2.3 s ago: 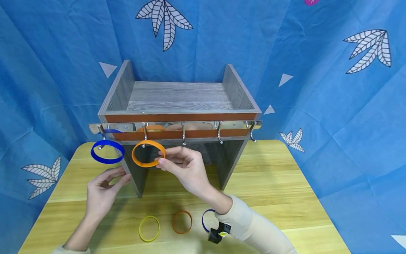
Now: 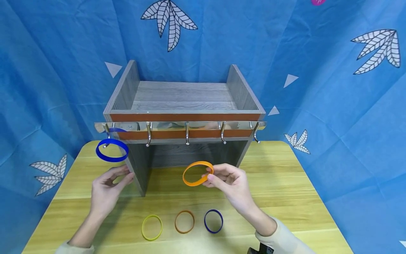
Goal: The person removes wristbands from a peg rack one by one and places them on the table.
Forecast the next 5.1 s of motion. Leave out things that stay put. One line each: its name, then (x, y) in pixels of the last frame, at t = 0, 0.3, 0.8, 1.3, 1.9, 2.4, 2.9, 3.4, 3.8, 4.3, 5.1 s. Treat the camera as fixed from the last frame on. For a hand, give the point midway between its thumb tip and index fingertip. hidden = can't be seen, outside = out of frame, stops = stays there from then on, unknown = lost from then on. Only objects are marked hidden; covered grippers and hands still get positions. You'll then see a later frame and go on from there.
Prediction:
orange wristband: (198, 174) (208, 174) (219, 178) (227, 186) (236, 193) (241, 206) (238, 212) (237, 216) (237, 217) (238, 219) (239, 223)
right hand: (209, 174) (219, 174) (229, 179) (236, 184) (243, 194) (249, 204) (247, 210) (246, 214) (245, 215) (246, 218) (248, 209)

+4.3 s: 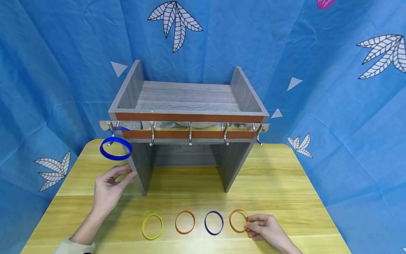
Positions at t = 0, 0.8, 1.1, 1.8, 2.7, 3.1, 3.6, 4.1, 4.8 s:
right hand: (247, 221) (250, 212) (244, 202) (222, 190) (195, 174) (180, 169) (164, 165) (146, 158) (134, 153)

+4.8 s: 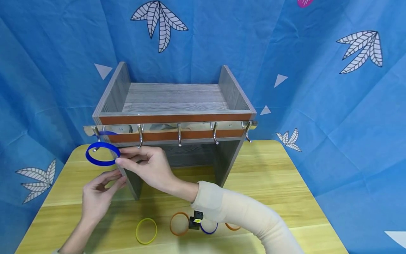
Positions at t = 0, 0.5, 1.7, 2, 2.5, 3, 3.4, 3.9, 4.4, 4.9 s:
blue wristband: (103, 154) (102, 157) (102, 164) (98, 173) (122, 175) (147, 186) (170, 186) (189, 187) (211, 191) (232, 194)
right hand: (122, 157) (123, 159) (123, 163) (121, 164) (142, 166) (165, 177) (184, 181) (201, 182) (220, 188) (240, 192)

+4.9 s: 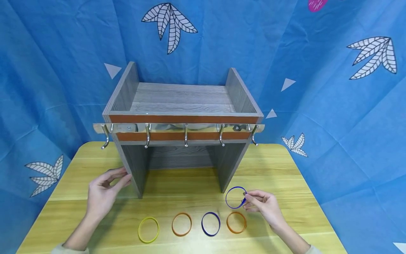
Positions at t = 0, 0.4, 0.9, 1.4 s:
blue wristband: (236, 198) (249, 208) (258, 216) (259, 221)
right hand: (244, 195) (256, 203) (266, 213) (266, 219)

